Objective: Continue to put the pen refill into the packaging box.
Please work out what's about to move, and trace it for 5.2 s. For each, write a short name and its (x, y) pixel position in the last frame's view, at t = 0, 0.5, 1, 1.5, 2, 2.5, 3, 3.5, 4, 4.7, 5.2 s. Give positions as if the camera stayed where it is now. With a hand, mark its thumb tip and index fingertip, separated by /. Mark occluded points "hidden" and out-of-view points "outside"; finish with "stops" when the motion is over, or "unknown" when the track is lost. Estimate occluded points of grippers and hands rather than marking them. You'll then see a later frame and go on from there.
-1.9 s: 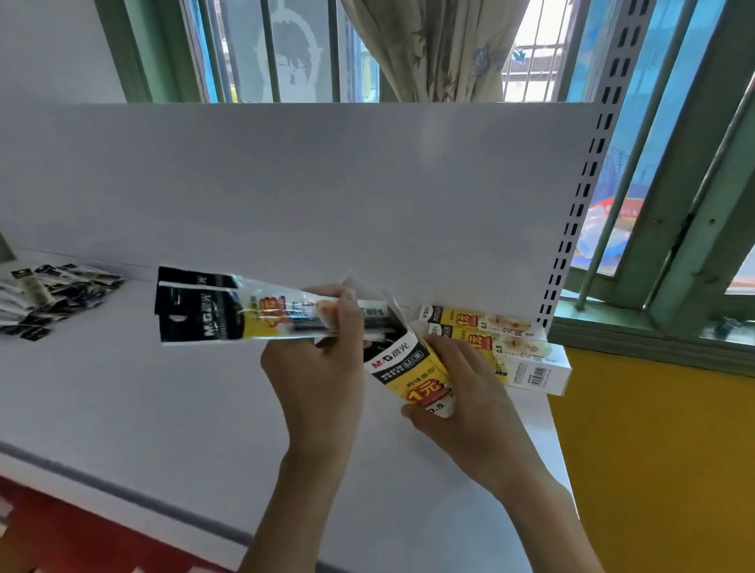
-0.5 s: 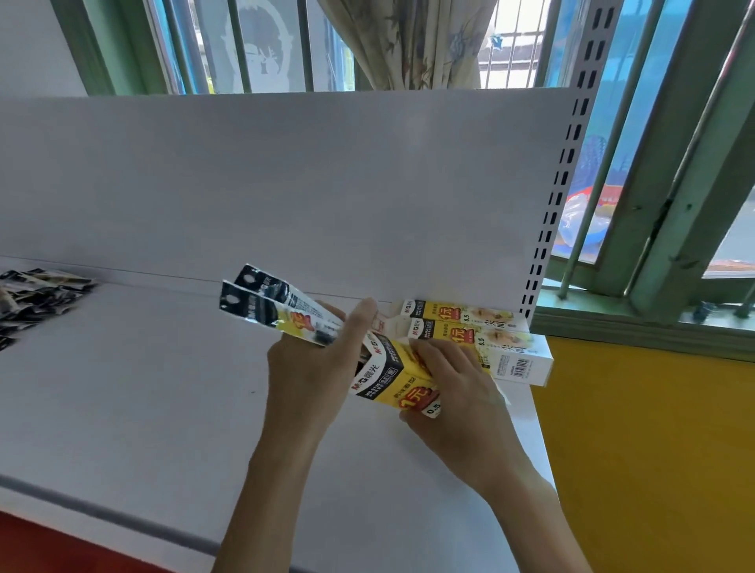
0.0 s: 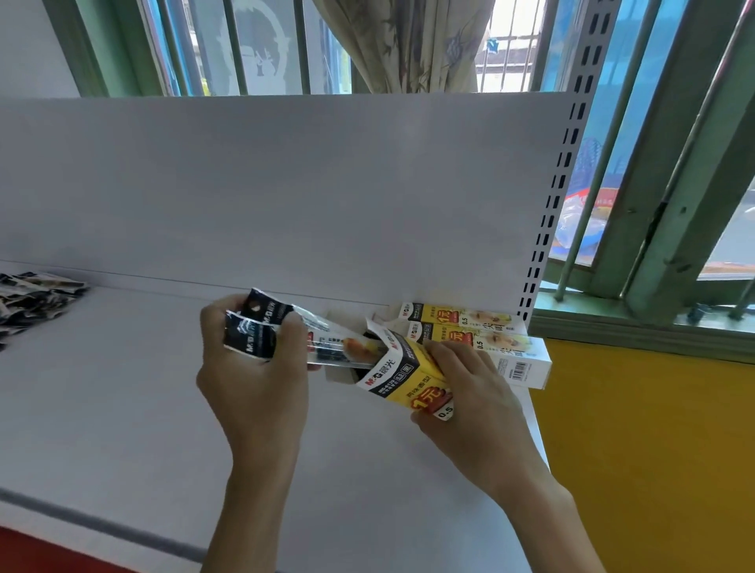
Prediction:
yellow pen refill box: (425, 383) (419, 393) (429, 386) (450, 382) (453, 382) (436, 380) stops
bunch of packaged pen refills: (309, 338) (338, 354) hidden hidden hidden hidden hidden hidden hidden hidden hidden
left hand: (297, 308)/(267, 293) (374, 339)/(361, 342) (366, 334)/(367, 337) (385, 364)/(400, 356) (364, 385)/(366, 370) outside outside outside outside outside outside
right hand: (405, 397)/(415, 325) (400, 411)/(406, 337) (410, 406)/(420, 329) (435, 396)/(439, 337) (451, 382)/(454, 332) (79, 413)/(85, 375) outside outside outside outside outside

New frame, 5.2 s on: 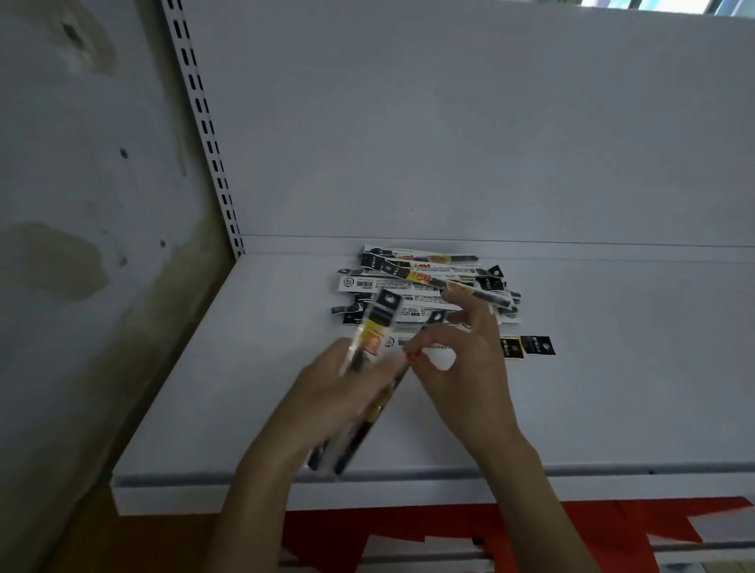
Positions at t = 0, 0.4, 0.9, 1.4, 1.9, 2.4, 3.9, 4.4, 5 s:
bunch of packaged pen refills: (360, 372) (350, 361) (368, 339) (475, 355) (499, 346) (533, 327) outside outside outside
bunch of packaged pen refills: (490, 345) (457, 346) (521, 366) (616, 370) (648, 322) (659, 330) outside outside outside
left hand: (394, 353)/(390, 359) (387, 353)/(370, 353) (373, 317)/(385, 307) (497, 344)/(504, 347) (516, 330)/(533, 332) (552, 318)/(561, 306) outside outside outside
right hand: (408, 354)/(401, 348) (427, 337)/(433, 331) (502, 361)/(516, 324) (635, 338)/(604, 364) (650, 319)/(642, 306) (684, 304)/(655, 307) outside outside outside

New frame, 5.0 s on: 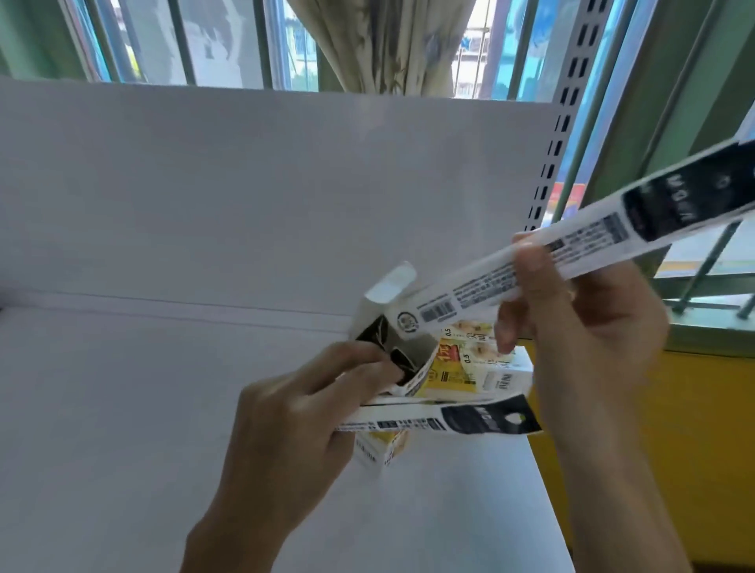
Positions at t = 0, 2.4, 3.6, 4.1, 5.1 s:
yellow pen refill box: (392, 396) (317, 421) (348, 409) (423, 405) (448, 434)
bunch of packaged pen refills: (413, 417) (65, 320) (237, 399) (352, 384) hidden
left hand: (355, 384)/(403, 367) (186, 344)/(179, 333) (281, 383)/(293, 390) (353, 388)/(354, 371) (347, 411)/(357, 398)
right hand: (525, 243)/(518, 257) (290, 466)/(291, 387) (339, 454)/(329, 385) (404, 429)/(396, 361) (439, 438)/(432, 372)

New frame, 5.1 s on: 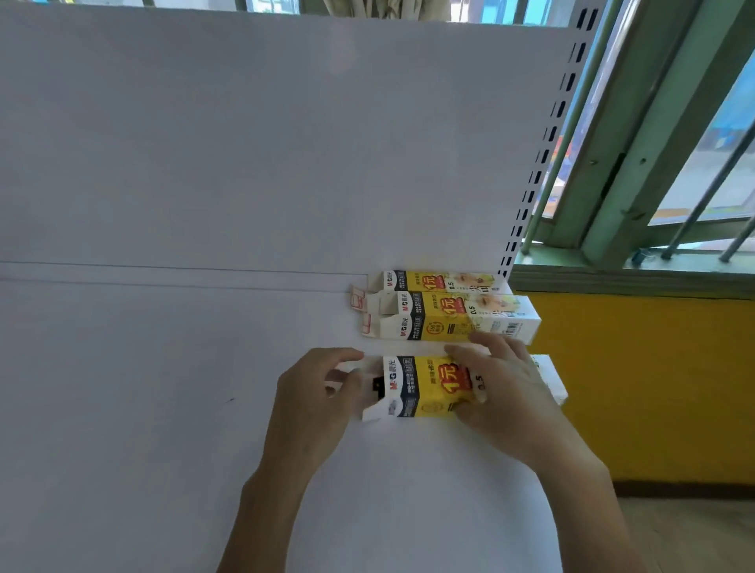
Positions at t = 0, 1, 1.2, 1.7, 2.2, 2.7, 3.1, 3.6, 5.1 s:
yellow pen refill box: (454, 384) hidden hidden hidden hidden hidden hidden hidden (298, 423)
bunch of packaged pen refills: hidden outside outside outside outside outside outside outside (188, 449)
single packaged pen refill: hidden hidden hidden hidden hidden outside outside outside (241, 526)
right hand: (452, 386)/(442, 324) outside outside outside outside outside outside outside (247, 558)/(260, 536)

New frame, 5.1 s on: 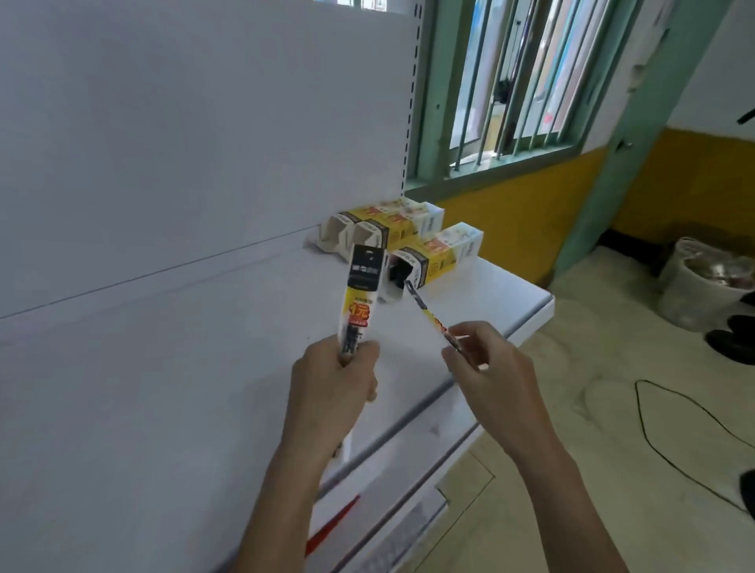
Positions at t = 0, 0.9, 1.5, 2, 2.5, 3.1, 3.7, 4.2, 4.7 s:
yellow pen refill box: (436, 256) (441, 248) (479, 208) (483, 191) (516, 182) (511, 186) (500, 179) (502, 198) (510, 198)
bunch of packaged pen refills: (354, 337) (374, 253) (447, 217) (484, 217) (512, 212) (510, 216) (526, 188) (582, 115) (556, 114)
single packaged pen refill: (439, 325) (420, 236) (480, 179) (585, 114) (567, 138) (532, 160) hidden hidden hidden
left hand: (368, 339)/(364, 368) (405, 252)/(395, 252) (472, 225)/(458, 193) (481, 234)/(488, 201) (511, 196)/(509, 197) (504, 202)/(503, 200) (515, 188)/(495, 186) (486, 215)/(488, 181) (495, 213)/(497, 168)
right hand: (447, 342)/(445, 330) (423, 266)/(404, 242) (470, 230)/(455, 207) (547, 125)/(554, 126) (526, 165)/(530, 161) (524, 166)/(514, 172) (557, 185)/(531, 178) (595, 127)/(593, 124) (541, 125)/(559, 110)

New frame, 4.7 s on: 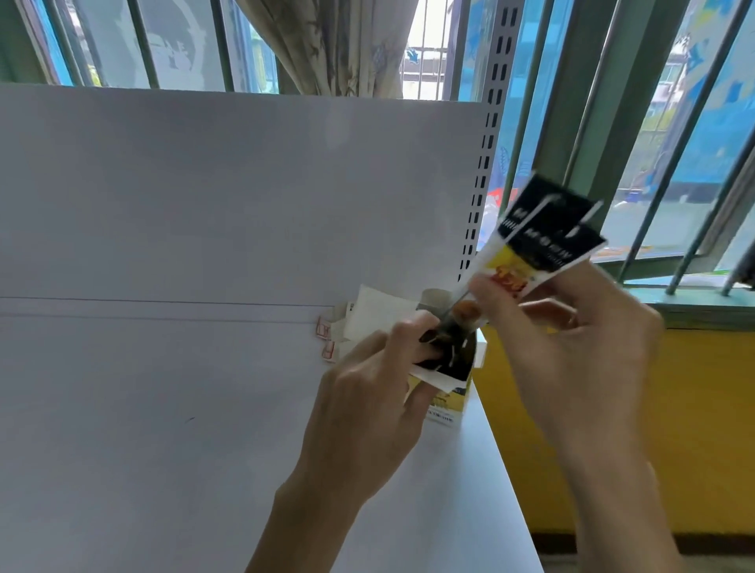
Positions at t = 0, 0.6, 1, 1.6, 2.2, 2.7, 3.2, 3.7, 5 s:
yellow pen refill box: (446, 380) (455, 387) (428, 390) (340, 408) (338, 404) (337, 407) (342, 396) (346, 404) (337, 400)
bunch of packaged pen refills: (507, 269) (559, 244) (527, 264) (511, 219) (408, 236) (360, 281) (331, 283) (344, 288) hidden
left hand: (441, 391)/(432, 325) (445, 406)/(442, 342) (486, 409)/(417, 297) (373, 375)/(367, 280) (368, 364)/(358, 337) (374, 369)/(339, 280) (375, 371)/(341, 316) (376, 365)/(343, 336) (369, 374)/(346, 333)
right hand: (468, 282)/(491, 265) (495, 258)/(515, 258) (474, 284)/(474, 272) (443, 228)/(457, 215) (380, 238)/(382, 244) (344, 272)/(335, 270) (334, 292)/(364, 267) (296, 301)/(342, 362) (327, 285)/(351, 332)

